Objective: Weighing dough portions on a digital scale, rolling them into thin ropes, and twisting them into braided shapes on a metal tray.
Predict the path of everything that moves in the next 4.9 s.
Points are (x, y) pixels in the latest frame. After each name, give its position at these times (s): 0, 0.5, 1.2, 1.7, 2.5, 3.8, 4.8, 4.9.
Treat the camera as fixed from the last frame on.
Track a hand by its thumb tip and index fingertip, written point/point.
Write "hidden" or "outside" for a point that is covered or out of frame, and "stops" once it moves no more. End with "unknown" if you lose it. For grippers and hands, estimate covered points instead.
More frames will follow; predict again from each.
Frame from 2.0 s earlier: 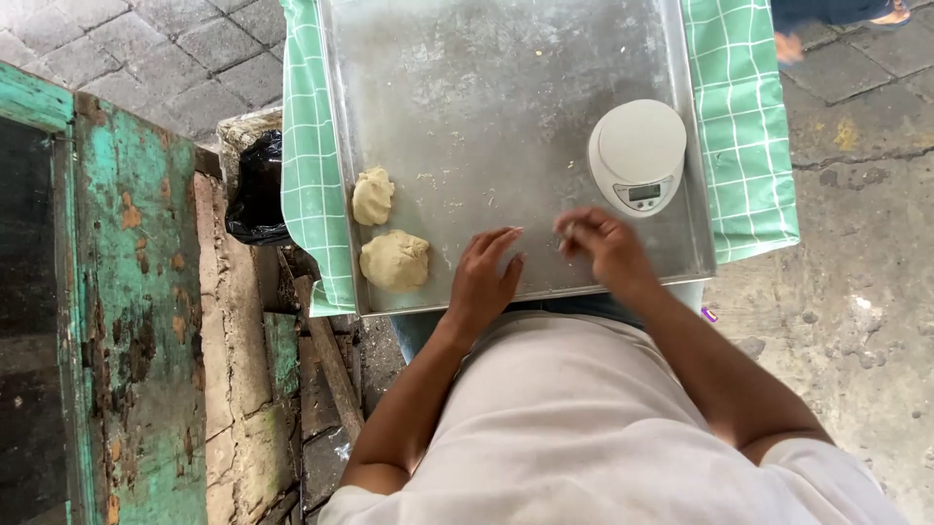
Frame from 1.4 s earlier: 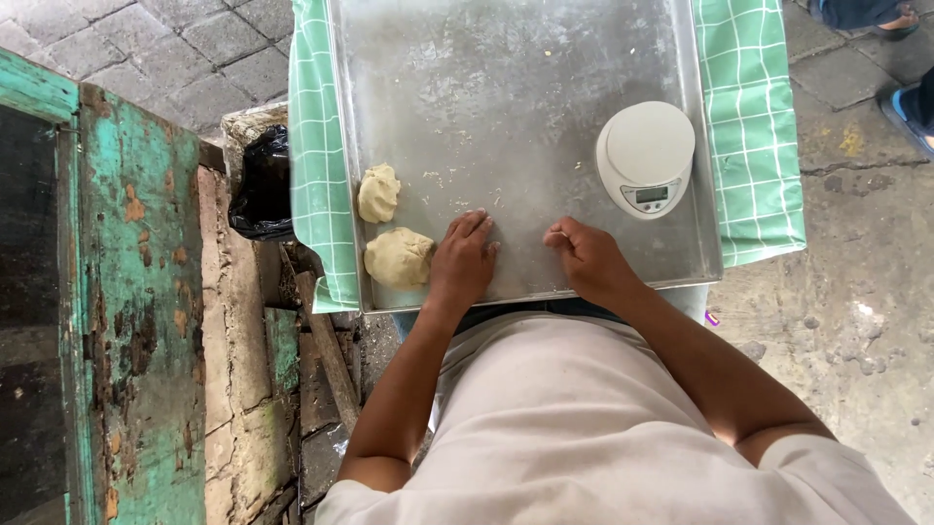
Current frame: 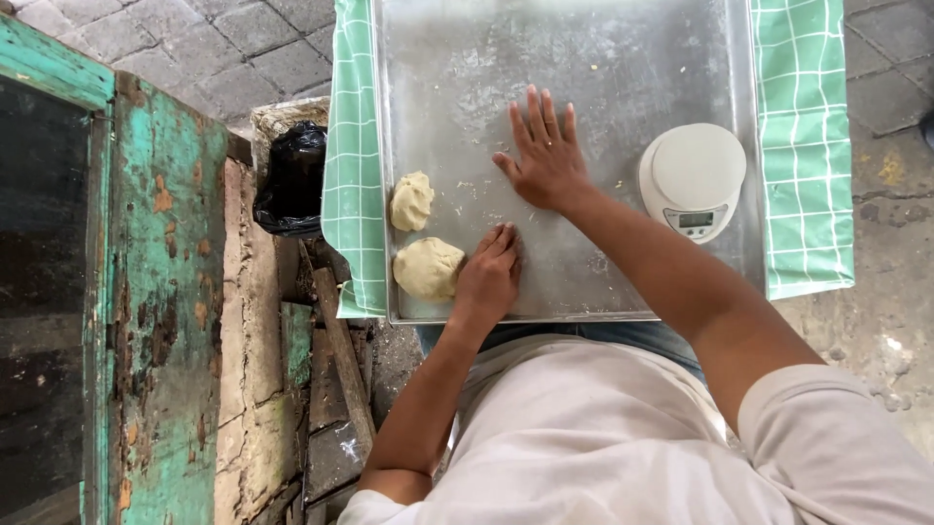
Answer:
left hand: (520, 260)/(521, 239) (519, 260)/(515, 252) (520, 261)/(516, 254) (521, 259)/(516, 252) (499, 212)/(499, 211) (341, 271)/(343, 282) (542, 251)/(542, 211) (539, 238)/(542, 195)
right hand: (493, 156)/(512, 106) (496, 171)/(514, 126) (492, 169)/(503, 123) (492, 171)/(500, 124) (593, 186)/(574, 182) (485, 375)/(470, 382) (554, 248)/(548, 208) (554, 234)/(547, 192)

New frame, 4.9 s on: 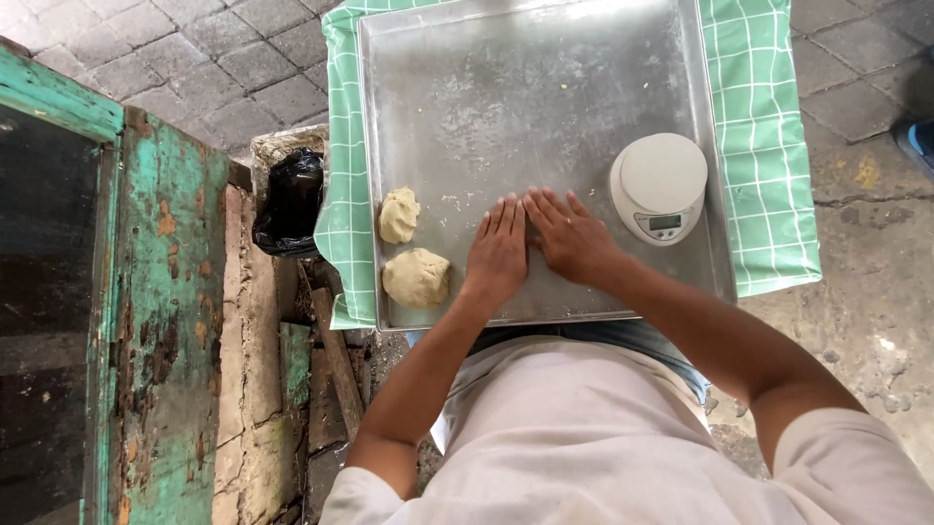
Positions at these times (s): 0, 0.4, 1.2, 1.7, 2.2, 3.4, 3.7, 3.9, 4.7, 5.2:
thin dough rope: (526, 210) (526, 213) (533, 222) (537, 228) (543, 234) (542, 253) (544, 256) (545, 254) (551, 259) (549, 261)
left hand: (519, 246)/(520, 206) (520, 259)/(520, 223) (540, 263)/(533, 220) (539, 276)/(529, 230) (544, 283)/(530, 237) (546, 296)/(530, 260) (546, 300)/(529, 264) (551, 297)/(530, 262) (544, 300)/(525, 264) (547, 298)/(539, 266)
right hand: (532, 241)/(524, 202) (541, 252)/(535, 215) (540, 252)/(534, 215) (544, 257)/(540, 225) (553, 265)/(554, 230) (550, 288)/(552, 253) (553, 290)/(558, 255) (552, 289)/(561, 252) (563, 300)/(577, 260) (550, 302)/(552, 266)

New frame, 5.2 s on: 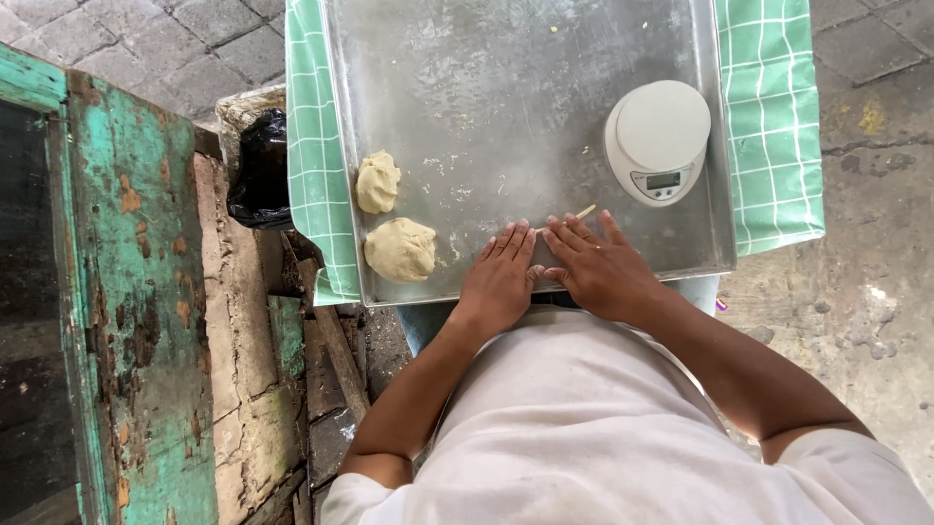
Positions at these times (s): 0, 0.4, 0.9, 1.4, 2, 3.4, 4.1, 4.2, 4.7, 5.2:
thin dough rope: (541, 230) (543, 229) (544, 231) (556, 224) (559, 224) (562, 236) (558, 225) (553, 231) (551, 244) (552, 243)
left hand: (541, 268)/(532, 234) (541, 270)/(528, 233) (537, 275)/(520, 238) (514, 250)/(515, 226) (519, 241)/(518, 235) (552, 232)/(552, 205) (548, 221)/(550, 221) (543, 234)/(541, 231) (537, 250)/(533, 243) (536, 252)/(535, 247)
right hand: (544, 272)/(545, 234) (552, 266)/(557, 228) (559, 269)/(563, 229) (609, 215)/(590, 200) (608, 214)/(604, 206) (571, 251)/(573, 246) (579, 240)/(578, 233) (574, 237)/(573, 233) (568, 250)/(574, 240) (568, 248)/(570, 238)

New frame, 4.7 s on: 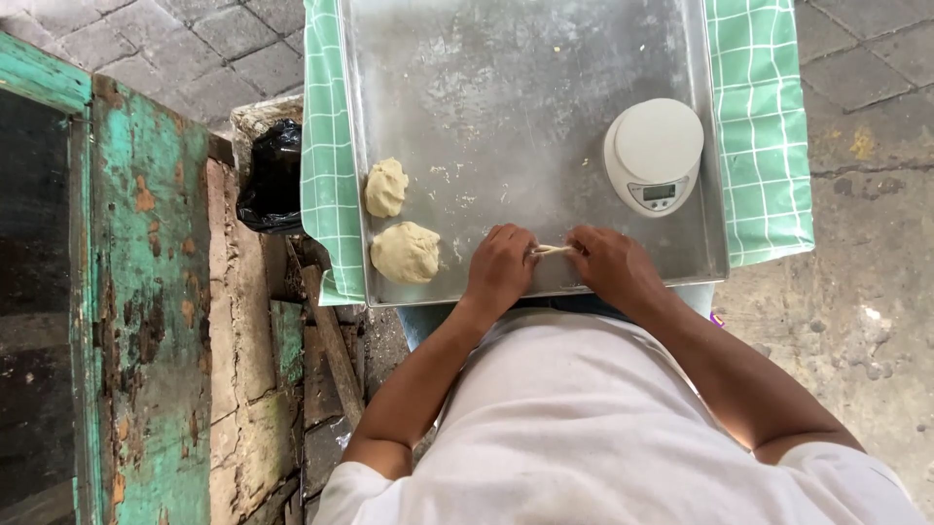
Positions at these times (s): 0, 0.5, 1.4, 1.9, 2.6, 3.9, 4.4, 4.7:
thin dough rope: (550, 249) (551, 249) (547, 258) (550, 257) (550, 259) (533, 20) outside outside
left hand: (537, 255)/(533, 248) (536, 257)/(535, 251) (535, 267)/(532, 260) (534, 256)/(528, 257) (535, 264)/(532, 260) (493, 30)/(511, 28) outside outside
right hand: (567, 255)/(572, 246) (567, 254)/(568, 244) (564, 250)/(590, 264) (572, 260)/(574, 254) (571, 262)/(572, 258) (564, 14)/(556, 20) outside outside

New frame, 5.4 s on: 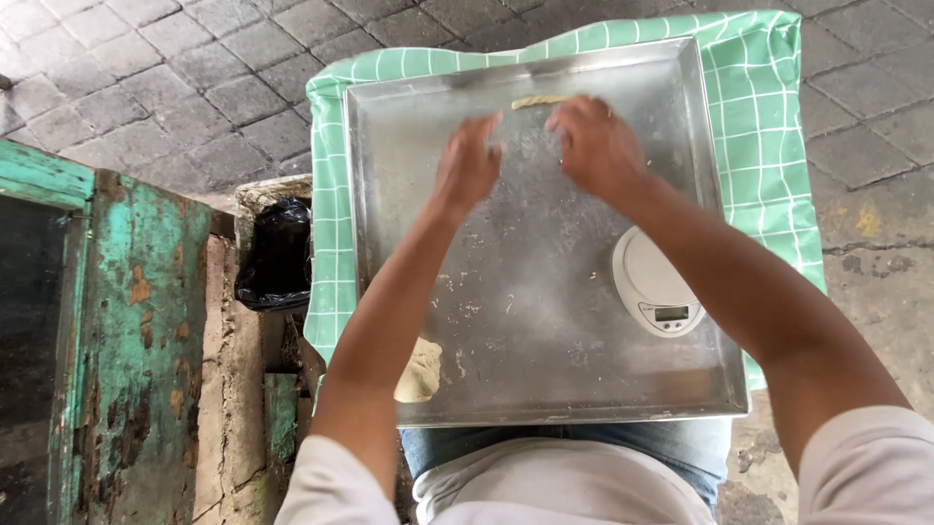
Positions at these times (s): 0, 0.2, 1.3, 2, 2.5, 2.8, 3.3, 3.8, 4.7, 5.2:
small dough piece: hidden hidden hidden hidden hidden (459, 248) (557, 343) (540, 360) (536, 361) (547, 360)
left hand: (497, 145)/(495, 114) (491, 247)/(485, 210) (421, 283)/(397, 257) (413, 280)/(400, 274) (405, 278)/(396, 273) (408, 270)/(399, 274) (552, 372)/(541, 332) (552, 366)/(547, 353) (533, 353)/(537, 348) (544, 364)/(542, 352)
right hand: (567, 129)/(550, 132) (537, 242)/(537, 217) (531, 403)/(524, 385) (404, 290)/(395, 271) (406, 282)/(416, 275) (459, 255)/(464, 246) (562, 348)/(567, 328) (551, 354)/(553, 345) (540, 363)/(545, 344) (558, 345)/(549, 337)

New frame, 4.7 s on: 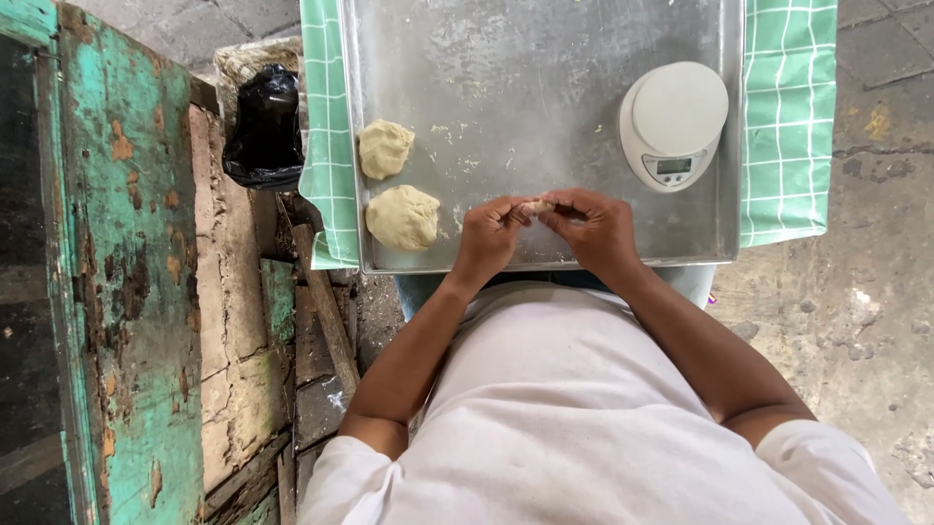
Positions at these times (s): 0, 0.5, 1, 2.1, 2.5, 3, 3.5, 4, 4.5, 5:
small dough piece: (534, 207) (545, 206) (549, 211) (681, 110) (681, 110) (681, 110) (681, 110) (679, 109) (677, 106) (558, 223)
left hand: (530, 205)/(535, 202) (541, 212)/(540, 200) (543, 215)/(545, 205) (540, 215)/(540, 197) (550, 229)/(545, 222) (549, 230)/(546, 224) (528, 209)/(524, 210) (396, 139)/(381, 135) (384, 137)/(384, 118) (573, 229)/(565, 213)
right hand: (538, 212)/(544, 194) (556, 198)/(548, 193) (548, 210)/(546, 198) (667, 135)/(664, 128) (558, 217)/(555, 216) (555, 220)/(551, 219) (579, 202)/(581, 193) (681, 121)/(698, 100) (682, 107)/(693, 102) (559, 215)/(562, 200)

